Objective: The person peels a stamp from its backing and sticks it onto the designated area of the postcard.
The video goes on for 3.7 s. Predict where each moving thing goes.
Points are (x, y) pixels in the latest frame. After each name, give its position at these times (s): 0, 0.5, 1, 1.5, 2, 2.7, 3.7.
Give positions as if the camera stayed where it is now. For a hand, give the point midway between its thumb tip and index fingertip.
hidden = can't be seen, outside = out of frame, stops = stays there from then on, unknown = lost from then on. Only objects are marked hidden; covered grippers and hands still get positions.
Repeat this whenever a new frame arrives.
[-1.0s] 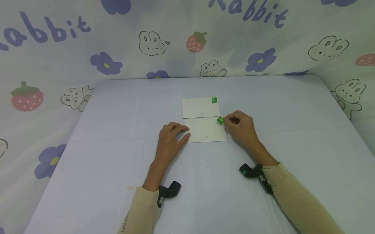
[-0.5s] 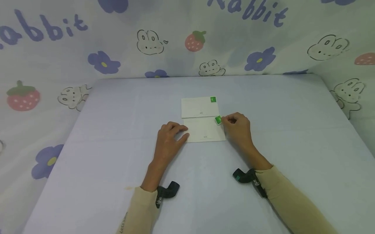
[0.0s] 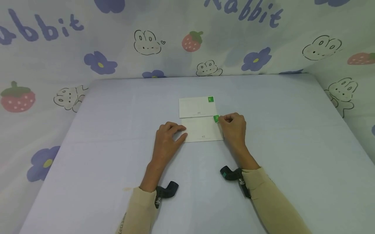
right hand: (216, 119) (217, 119) (216, 121) (215, 119) (213, 119) (210, 124) (211, 125)

